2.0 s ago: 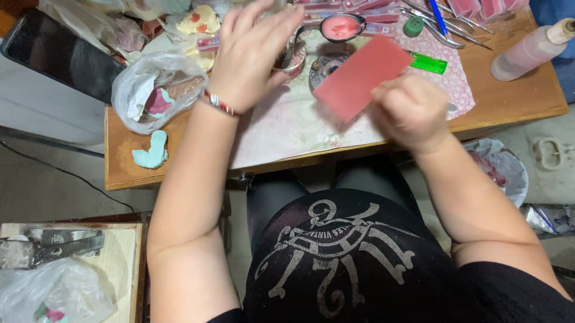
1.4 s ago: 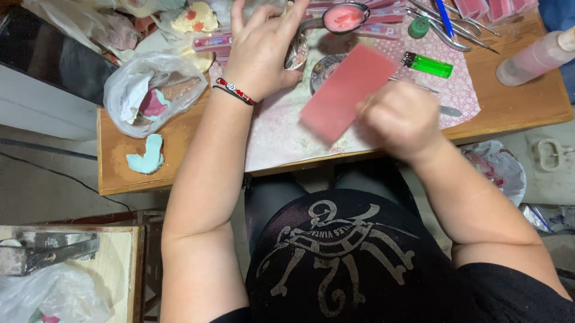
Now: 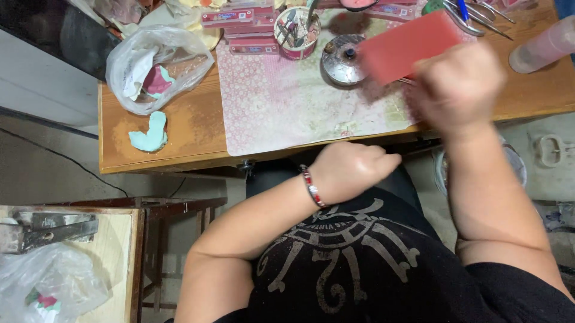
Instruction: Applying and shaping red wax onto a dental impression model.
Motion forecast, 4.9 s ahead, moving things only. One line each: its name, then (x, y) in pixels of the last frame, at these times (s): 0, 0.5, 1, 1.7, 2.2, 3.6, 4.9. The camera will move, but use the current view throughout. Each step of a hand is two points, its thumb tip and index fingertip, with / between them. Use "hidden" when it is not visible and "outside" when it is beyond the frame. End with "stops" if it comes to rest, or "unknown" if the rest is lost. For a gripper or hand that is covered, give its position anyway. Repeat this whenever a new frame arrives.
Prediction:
red wax sheet: (410, 48) (393, 48) (402, 36) (361, 64) (390, 40) (347, 79) (353, 73)
left hand: (386, 169)/(384, 164) (262, 117)/(234, 87) (281, 127)/(265, 84) (270, 118)/(247, 69) (265, 116)/(243, 73) (264, 115)/(242, 76) (263, 117)/(241, 79)
right hand: (422, 61)/(423, 73) (402, 61)/(408, 73) (408, 49)/(413, 64) (374, 72)/(385, 89) (403, 49)/(409, 70) (361, 89)/(374, 102) (365, 83)/(376, 97)

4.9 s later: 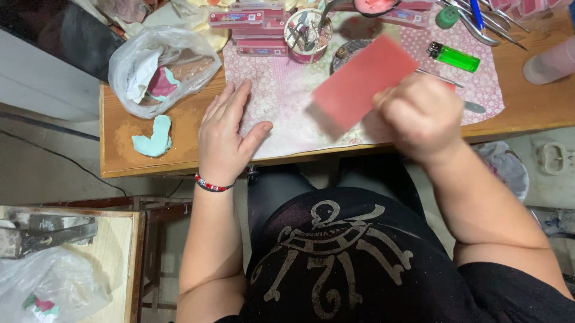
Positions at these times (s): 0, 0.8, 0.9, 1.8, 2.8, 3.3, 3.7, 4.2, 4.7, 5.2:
red wax sheet: (366, 83) (285, 139) (284, 139) (281, 149) (285, 149) (300, 140) (300, 138) (327, 128) (388, 66) (369, 83)
left hand: (270, 124)/(248, 84) (273, 129)/(284, 116) (278, 128)/(280, 117) (269, 137)/(268, 140) (283, 144)/(276, 139) (283, 138)/(279, 137) (280, 133)/(271, 133) (279, 135)/(268, 138) (290, 128)/(280, 105) (284, 123)/(275, 102)
right hand: (378, 93)/(388, 107) (292, 128)/(288, 103) (285, 125)/(280, 110) (282, 131)/(295, 132) (286, 145)/(293, 131) (317, 125)/(315, 119) (334, 118)/(337, 115) (349, 154)/(343, 130) (398, 70)/(407, 86) (373, 93)/(387, 106)

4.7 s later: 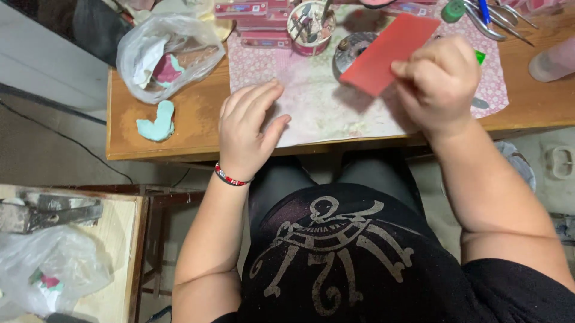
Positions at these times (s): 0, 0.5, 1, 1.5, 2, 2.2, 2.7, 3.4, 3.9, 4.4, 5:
red wax sheet: (389, 55) (369, 71) (423, 23) (375, 61) (355, 82) (366, 67) (355, 79) (354, 75) (276, 122) (273, 129) (271, 129)
left hand: (288, 114)/(280, 90) (283, 110)/(275, 88) (281, 110)/(274, 92) (280, 110)/(274, 92) (280, 109)/(273, 88) (280, 108)/(273, 88) (279, 109)/(272, 88) (274, 108)/(268, 90) (263, 124)/(273, 105) (268, 125)/(261, 112) (268, 125)/(260, 118)
right hand: (399, 59)/(408, 76) (372, 81)/(386, 95) (421, 28)/(435, 49) (374, 74)/(388, 83) (358, 93)/(374, 110) (367, 77)/(384, 95) (358, 89)/(375, 107) (364, 78)/(378, 90) (281, 115)/(280, 75) (272, 109)/(281, 111) (274, 117)/(290, 124)

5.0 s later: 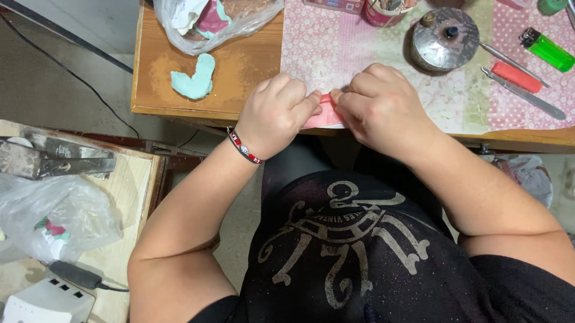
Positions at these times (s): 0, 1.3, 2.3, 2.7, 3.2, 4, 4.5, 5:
red wax sheet: (325, 110) (371, 123) (489, 39) (507, 11) (519, 1) outside (452, 48) (453, 47)
left hand: (323, 105)/(314, 96) (334, 127)/(330, 121) (351, 99)/(340, 60) (343, 96)/(343, 81) (346, 94)/(345, 87) stops
right hand: (332, 97)/(347, 108) (408, 115)/(412, 100) (500, 57)/(501, 64) (502, 25)/(508, 48) (516, 7)/(523, 41) outside/(525, 31) (440, 78)/(452, 81) (453, 59)/(461, 88)

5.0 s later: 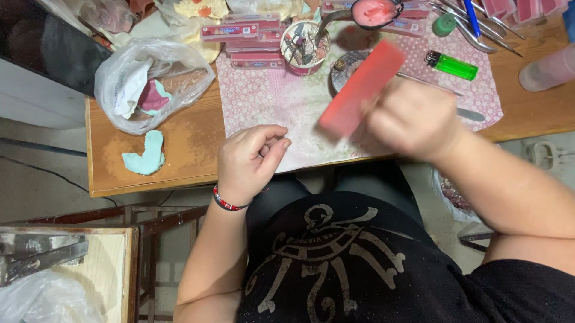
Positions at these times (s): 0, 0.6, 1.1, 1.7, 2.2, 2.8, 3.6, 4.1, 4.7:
red wax sheet: (362, 88) (391, 48) (311, 136) (279, 146) (281, 149) (281, 152) (296, 160) (311, 165) (325, 167)
left hand: (286, 139)/(285, 133) (285, 139)/(285, 133) (268, 133)/(270, 102) (271, 139)/(270, 134) (273, 140)/(268, 146) (269, 151)/(266, 155) (268, 173)/(263, 164) (279, 182)/(277, 169) (297, 179)/(302, 172)
right hand: (364, 98)/(380, 119) (388, 61)/(409, 78) (320, 143)/(332, 135) (282, 133)/(284, 130) (282, 132)/(295, 141) (293, 150)/(294, 145) (326, 151)/(323, 140) (349, 153)/(341, 142) (349, 164)/(345, 150)

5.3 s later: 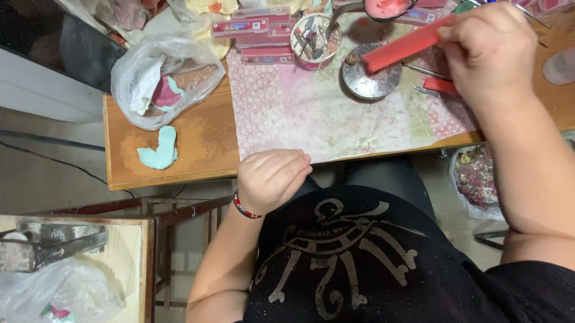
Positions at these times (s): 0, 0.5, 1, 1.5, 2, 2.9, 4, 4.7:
red wax sheet: (411, 43) (353, 100) (419, 39) (366, 82) (380, 68) (362, 86) (310, 120) (276, 141)
left hand: (312, 165)/(308, 161) (307, 165)/(305, 161) (308, 165)/(306, 161) (305, 163)/(302, 160) (306, 162)/(303, 159) (305, 157)/(303, 156) (261, 183)/(261, 170) (263, 144)/(264, 132)
right hand: (443, 25)/(447, 39) (377, 80)/(380, 82) (449, 16)/(458, 44) (392, 62)/(399, 72) (405, 46)/(415, 65) (389, 70)/(395, 77) (336, 102)/(336, 98) (290, 135)/(286, 130)

